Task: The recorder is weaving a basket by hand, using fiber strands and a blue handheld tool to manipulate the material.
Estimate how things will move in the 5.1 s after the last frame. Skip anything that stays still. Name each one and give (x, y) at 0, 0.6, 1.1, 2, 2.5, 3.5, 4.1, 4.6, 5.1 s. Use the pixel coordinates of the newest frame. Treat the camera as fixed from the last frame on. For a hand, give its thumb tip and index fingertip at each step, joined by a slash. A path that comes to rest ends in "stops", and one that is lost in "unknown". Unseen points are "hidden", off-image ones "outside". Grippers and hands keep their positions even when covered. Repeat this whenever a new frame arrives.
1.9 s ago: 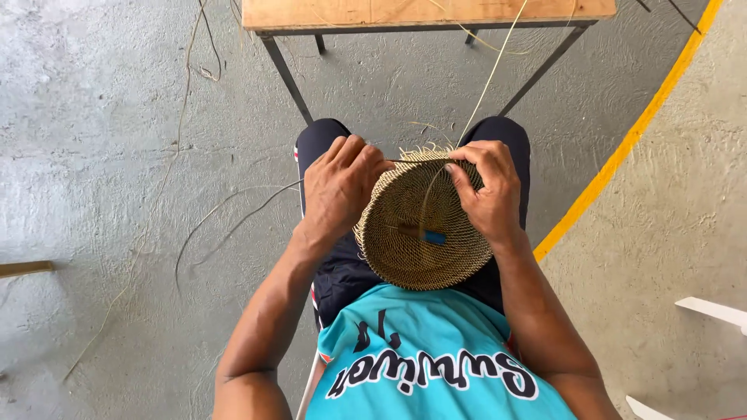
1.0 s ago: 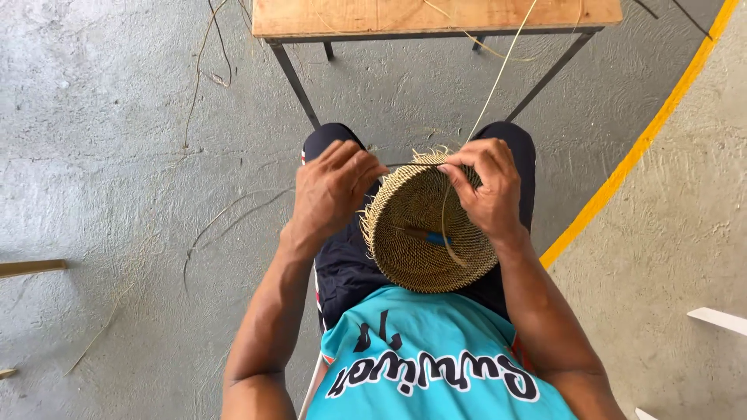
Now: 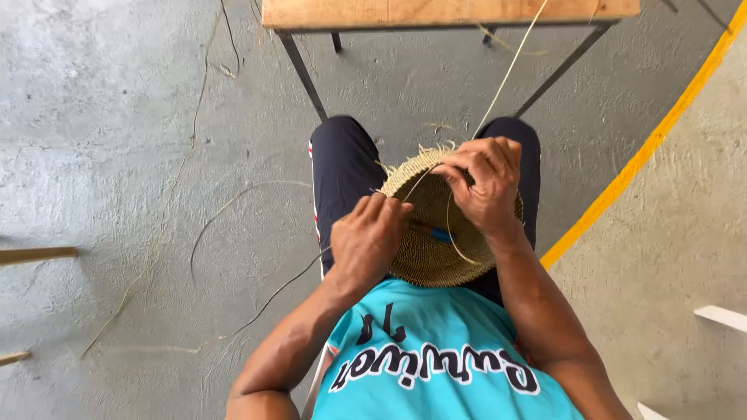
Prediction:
long dark fiber strand: (280, 289) (286, 293) (289, 287) (286, 239) (285, 248) (282, 224) stops
pale fiber weaving strand: (448, 219) (444, 216) (443, 227) (431, 207) (435, 210) (495, 148) (474, 154) (469, 160) (464, 154)
left hand: (409, 208)/(391, 213) (403, 212)/(385, 217) (399, 214)/(383, 218) (420, 164)/(413, 153) (428, 181)/(420, 175) (427, 164)/(438, 145) (420, 167)/(430, 147) stops
right hand: (430, 169)/(446, 163) (423, 173)/(437, 164) (416, 171)/(427, 167) (457, 163)/(467, 153) (458, 161)/(469, 160) (511, 118)/(526, 104) (477, 118)/(482, 116) (453, 135)/(451, 135) (445, 141)/(440, 145)

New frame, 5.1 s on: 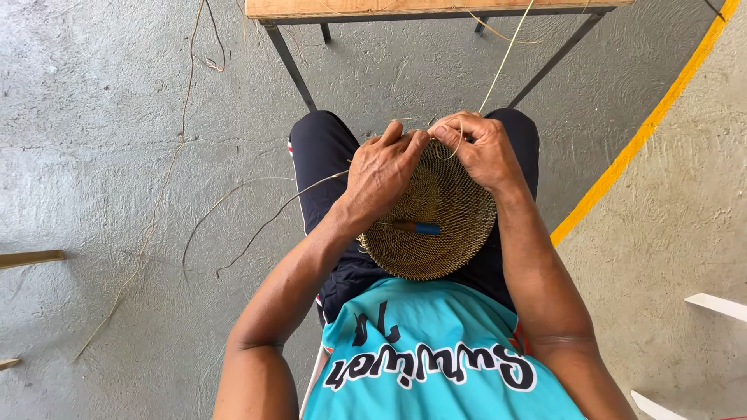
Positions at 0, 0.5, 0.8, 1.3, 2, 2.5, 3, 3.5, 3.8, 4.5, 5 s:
long dark fiber strand: (275, 216) (277, 210) (278, 203) (272, 197) (260, 205) (262, 207) (270, 215) (266, 217) (275, 215) (276, 221) (275, 221)
pale fiber weaving strand: (459, 141) (461, 141) (451, 133) (458, 118) (428, 144) (437, 167) (428, 152) (432, 139) (446, 157) (450, 158) (453, 150)
left hand: (413, 157)/(423, 131) (414, 154)/(426, 132) (423, 154)/(437, 131) (415, 157)/(444, 128) (411, 144)/(428, 117) (410, 151)/(429, 126) (409, 148)/(422, 125) stops
right hand: (438, 128)/(434, 132) (442, 126)/(439, 122) (445, 150)/(449, 145) (443, 120)/(450, 116) (433, 158)/(438, 153) (446, 197)/(445, 192) (459, 120)/(455, 108) (447, 138)/(447, 132) (470, 104)/(478, 92) (431, 130)/(434, 124) (431, 129)/(431, 128)

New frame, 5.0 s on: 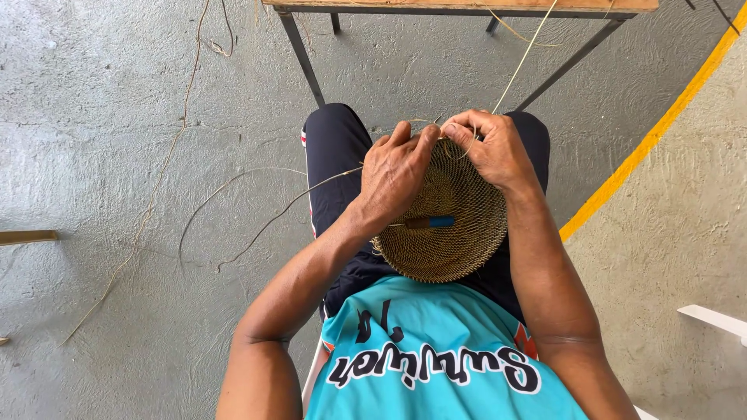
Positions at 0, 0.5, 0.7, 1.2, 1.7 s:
round woven basket: (439, 210) (442, 212) (442, 209) (437, 205) (437, 194)
pale fiber weaving strand: (466, 152) (466, 143) (462, 141) (438, 124) (431, 132)
left hand: (422, 152)/(433, 128) (425, 154)/(433, 130) (424, 155)/(432, 131) (421, 142)/(424, 125) (420, 134)/(422, 119)
right hand: (445, 129)/(444, 128) (443, 134)/(440, 131) (443, 130)/(442, 130) (430, 149)/(437, 139) (431, 168)/(448, 153)

